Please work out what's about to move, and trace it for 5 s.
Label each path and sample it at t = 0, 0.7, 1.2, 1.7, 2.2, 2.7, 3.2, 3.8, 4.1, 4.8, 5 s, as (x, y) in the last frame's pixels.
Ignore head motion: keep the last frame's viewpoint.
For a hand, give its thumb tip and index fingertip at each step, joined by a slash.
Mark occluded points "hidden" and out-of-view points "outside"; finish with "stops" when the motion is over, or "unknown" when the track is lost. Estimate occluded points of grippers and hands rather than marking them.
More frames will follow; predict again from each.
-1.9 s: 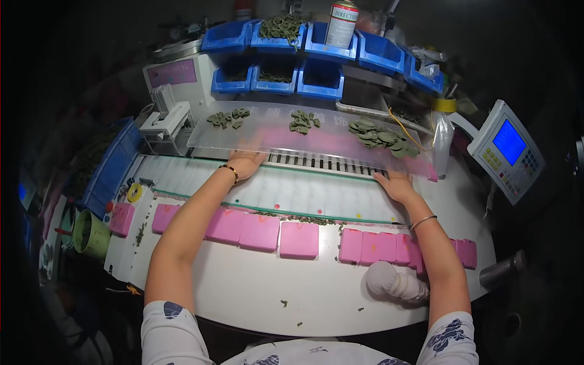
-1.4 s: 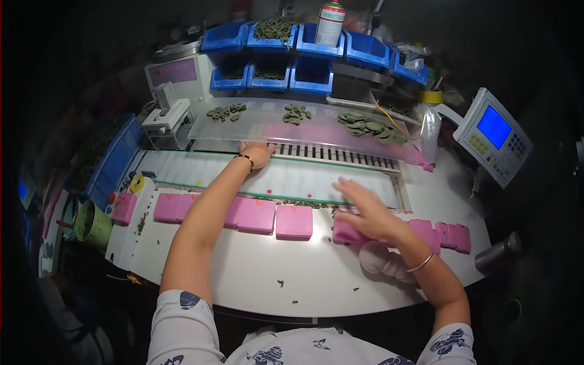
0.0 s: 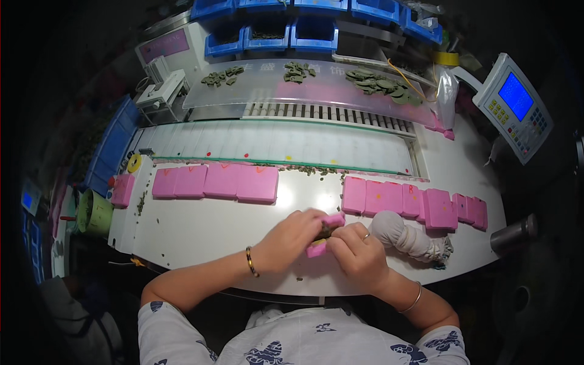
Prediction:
pink rubber mold: (325, 235) (322, 240) (319, 239) (316, 242) (319, 232) (312, 253) stops
dark green wax casting: (323, 234) (320, 224) (317, 225) (319, 228) (355, 217) (326, 221) (308, 218) (306, 228) (302, 219) (314, 220) (324, 215)
left hand: (320, 230)/(326, 218) (309, 206)/(321, 205) (307, 206)/(318, 204) (309, 207)/(319, 204) (309, 212)/(316, 200) (326, 237)/(325, 207) (320, 226)/(319, 210) (327, 237)/(321, 226) (322, 229)/(316, 221) (327, 226)/(322, 200) (328, 230)/(326, 211)
right hand: (335, 253)/(332, 242) (338, 232)/(345, 218) (326, 235)/(341, 220) (315, 236)/(324, 215) (337, 220)/(346, 206) (339, 210)/(330, 208) (335, 225)/(333, 217) (331, 230)/(329, 224) (352, 219)/(350, 214) (325, 221)/(326, 214) (340, 215)/(341, 212)

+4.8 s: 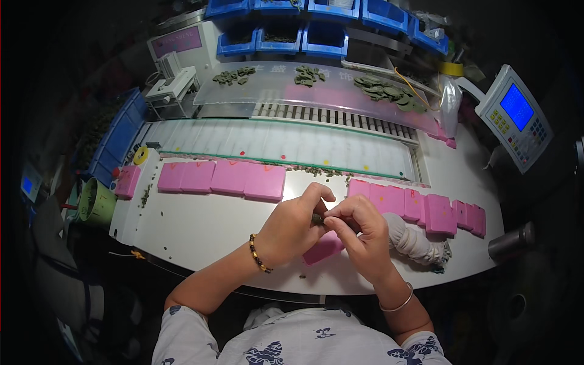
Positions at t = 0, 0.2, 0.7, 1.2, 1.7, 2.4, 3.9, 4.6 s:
pink rubber mold: (322, 247) (322, 247) (322, 247) (322, 247) (322, 247) (322, 247) (334, 247) (327, 232)
dark green wax casting: (318, 219) (329, 214) (335, 217) (327, 210) (341, 204) (343, 216) hidden hidden
left hand: (331, 226)/(327, 200) (332, 229)/(330, 211) (338, 229)/(338, 218) (313, 216)/(327, 211) (313, 201)/(313, 179) (327, 218)/(329, 212) (331, 273)/(329, 243) (306, 226)/(308, 199)
right hand: (330, 220)/(331, 214) (344, 215)/(345, 212) (353, 211)/(354, 206) (351, 204)/(350, 208) (353, 204)/(353, 205) (351, 211)/(354, 213) (357, 258)/(347, 235) (340, 279)/(328, 268)

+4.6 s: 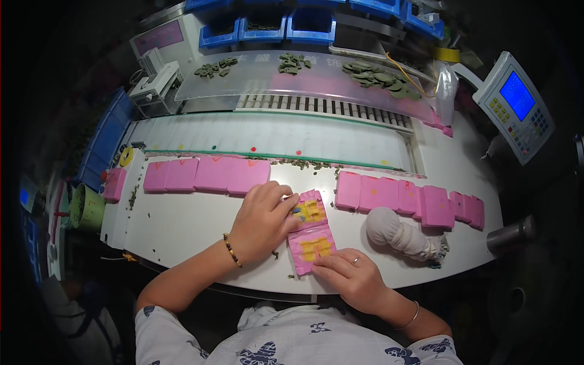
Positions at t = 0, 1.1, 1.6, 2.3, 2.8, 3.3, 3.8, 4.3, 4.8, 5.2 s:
pink mold insert with blue pins: hidden (373, 185) (373, 185) (373, 185) (373, 185) (374, 181) (396, 206) (360, 211) (327, 216) (328, 216)
white cloth powder pouch: (401, 235) (396, 232) (360, 215) (354, 249) (383, 246) (407, 237) stops
left hand: (296, 221)/(296, 193) (303, 276)/(294, 194) (303, 276)/(292, 191) (302, 274)/(292, 193) (304, 276)/(300, 202) (302, 276)/(299, 202) (301, 276)/(296, 202) (302, 276)/(299, 203) (307, 276)/(301, 202) unknown
right hand: (332, 277)/(319, 266) (395, 245)/(385, 210) (351, 226)/(328, 206) (337, 271)/(313, 253) (379, 264)/(355, 249) (378, 185)/(383, 178) (403, 201)/(397, 199) (385, 242)/(382, 229) (333, 213)/(341, 212) (334, 214)/(345, 216)

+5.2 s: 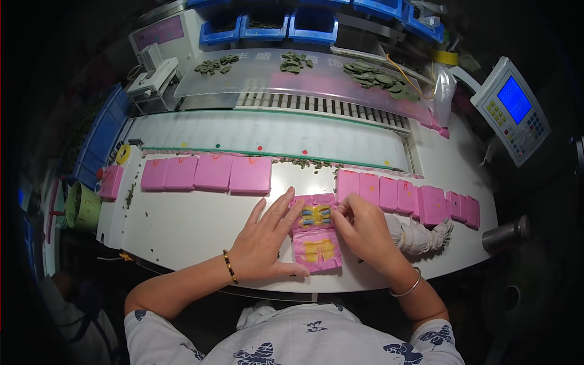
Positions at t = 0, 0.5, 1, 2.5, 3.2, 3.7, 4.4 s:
pink rubber mold: (317, 235) (311, 238) (318, 242) (330, 254) (333, 250) (318, 241) (279, 208)
pink mold insert with blue pins: (328, 215) (326, 218) hidden (340, 246) (344, 246) hidden hidden
right hand: (334, 214)/(344, 215) (328, 213)/(331, 215) (339, 221)/(338, 214) (339, 256)/(336, 240) (344, 244)/(348, 238) (348, 235)/(339, 227) (327, 196)/(329, 192)

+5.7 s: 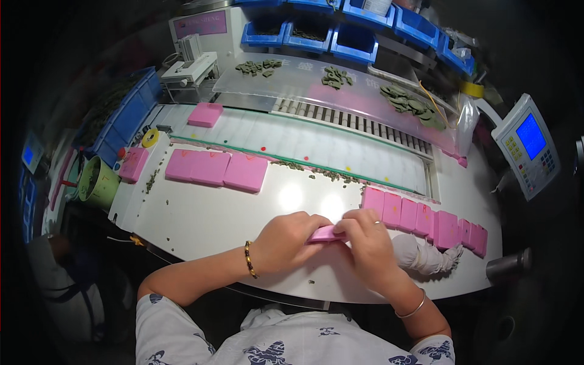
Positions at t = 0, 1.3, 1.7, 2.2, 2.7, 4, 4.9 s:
pink rubber mold: (326, 235) (330, 257) (333, 273) (357, 251) (356, 247) (338, 252) (332, 252)
dark green wax casting: hidden (333, 239) (333, 257) (348, 241) (337, 243) (278, 207) (270, 204)
pink mold insert with blue pins: hidden (311, 236) (317, 239) (324, 242) hidden hidden (254, 210)
left hand: (323, 247)/(329, 225) (330, 202)/(341, 210) (336, 219)/(350, 224) (344, 257)/(355, 238) (353, 257)/(347, 240) (300, 216)/(295, 185) (319, 279)/(326, 209)
right hand: (338, 244)/(340, 229) (328, 258)/(329, 238) (328, 277)/(328, 256) (354, 246)/(365, 241) (354, 244)/(363, 239) (339, 249)/(337, 230) (413, 270)/(408, 237)

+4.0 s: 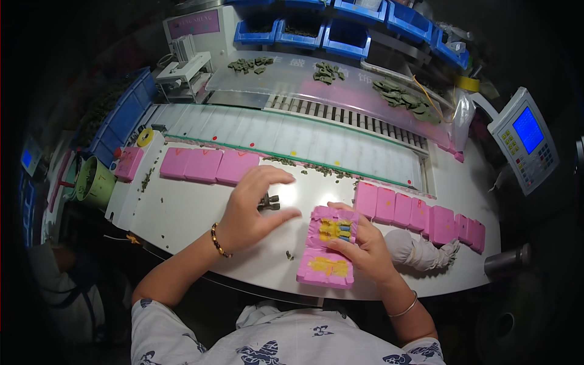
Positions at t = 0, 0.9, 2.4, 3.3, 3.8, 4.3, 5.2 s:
dark green wax casting: (268, 203) (260, 200) (260, 200) (285, 213) (349, 242) (366, 216) (341, 222)
pink mold insert with blue pins: hidden (245, 205) (245, 205) (265, 215) (321, 241) (274, 196) (273, 197)
white cloth powder pouch: (416, 251) (409, 251) (400, 247) (414, 249) stops
left hand: (290, 211)/(284, 180) (311, 275)/(316, 203) (313, 275)/(313, 208) (266, 221)/(263, 210) (313, 244)/(313, 237) (284, 201)/(283, 184) (339, 234)/(337, 225)
right hand: (330, 244)/(328, 225) (407, 264)/(401, 231) (387, 257)/(372, 233) (332, 236)/(333, 211) (332, 247)/(333, 239) (381, 198)/(359, 194) (352, 235)/(357, 233)

